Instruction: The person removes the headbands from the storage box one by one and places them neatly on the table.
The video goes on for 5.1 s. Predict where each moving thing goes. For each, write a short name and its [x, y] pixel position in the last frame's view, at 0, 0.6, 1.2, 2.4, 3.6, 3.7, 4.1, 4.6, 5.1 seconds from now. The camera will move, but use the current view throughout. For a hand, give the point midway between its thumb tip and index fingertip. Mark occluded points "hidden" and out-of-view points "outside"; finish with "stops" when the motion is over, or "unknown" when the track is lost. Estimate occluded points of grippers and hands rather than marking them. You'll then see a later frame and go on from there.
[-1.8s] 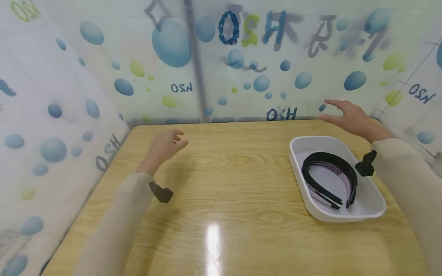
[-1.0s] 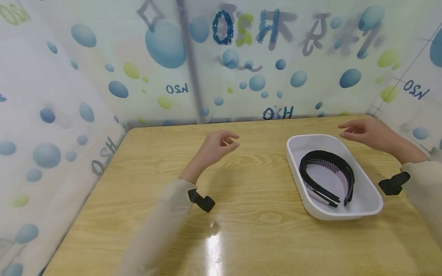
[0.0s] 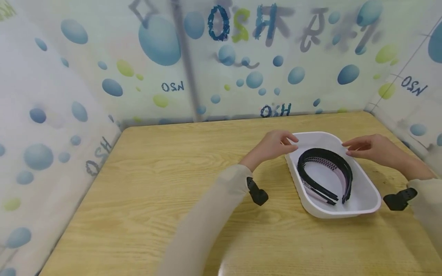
thin dark olive toothed headband: [325, 170] [325, 170] [325, 170] [325, 170] [324, 160] [322, 158] [303, 152] [276, 148] [251, 149]
left hand: [294, 145] [311, 143] [314, 146] [313, 150] [313, 138] [310, 137] [292, 130] [266, 129] [240, 132]

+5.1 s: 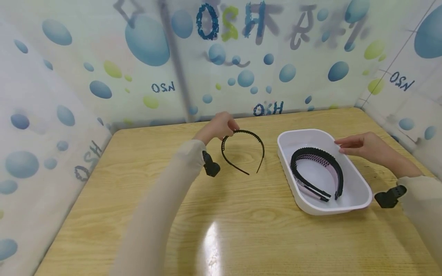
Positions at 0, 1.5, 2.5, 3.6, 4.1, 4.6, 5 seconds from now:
thin dark olive toothed headband: [243, 149] [173, 157] [161, 161] stops
left hand: [232, 132] [165, 142] [156, 149] [158, 147] [165, 133] [190, 128] [220, 129]

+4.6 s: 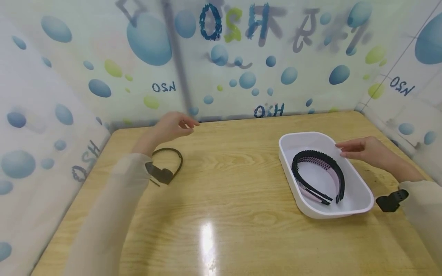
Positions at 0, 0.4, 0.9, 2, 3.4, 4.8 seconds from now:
left hand: [192, 129] [222, 130] [252, 140] [291, 148] [311, 150] [309, 149]

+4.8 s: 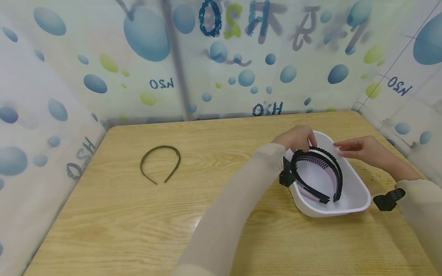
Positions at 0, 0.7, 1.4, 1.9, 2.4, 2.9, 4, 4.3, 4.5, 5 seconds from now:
black wavy ridged headband: [316, 170] [316, 162] [295, 149] [269, 145] [242, 146] [217, 150] [201, 158] stops
left hand: [308, 148] [309, 136] [288, 124] [262, 123] [237, 125] [213, 130] [196, 139] [196, 141] stops

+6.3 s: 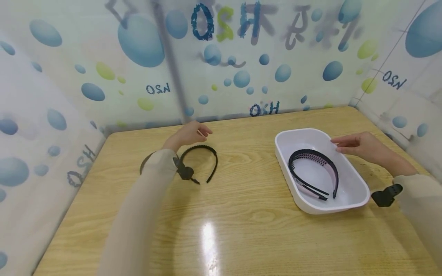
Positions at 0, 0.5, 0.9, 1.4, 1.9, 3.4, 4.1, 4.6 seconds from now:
left hand: [205, 136] [223, 132] [241, 133] [260, 137] [279, 141] [306, 149] stops

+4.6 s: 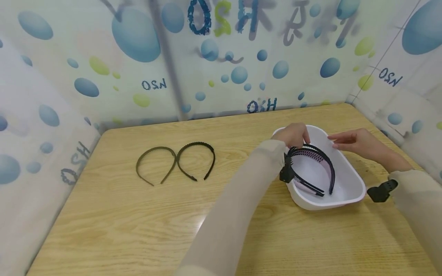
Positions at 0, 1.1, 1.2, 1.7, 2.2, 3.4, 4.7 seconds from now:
black comb-toothed headband: [310, 166] [311, 155] [310, 153] [301, 146] [279, 147] [239, 153] [235, 156]
left hand: [301, 145] [304, 133] [304, 131] [294, 121] [274, 122] [235, 133] [230, 139]

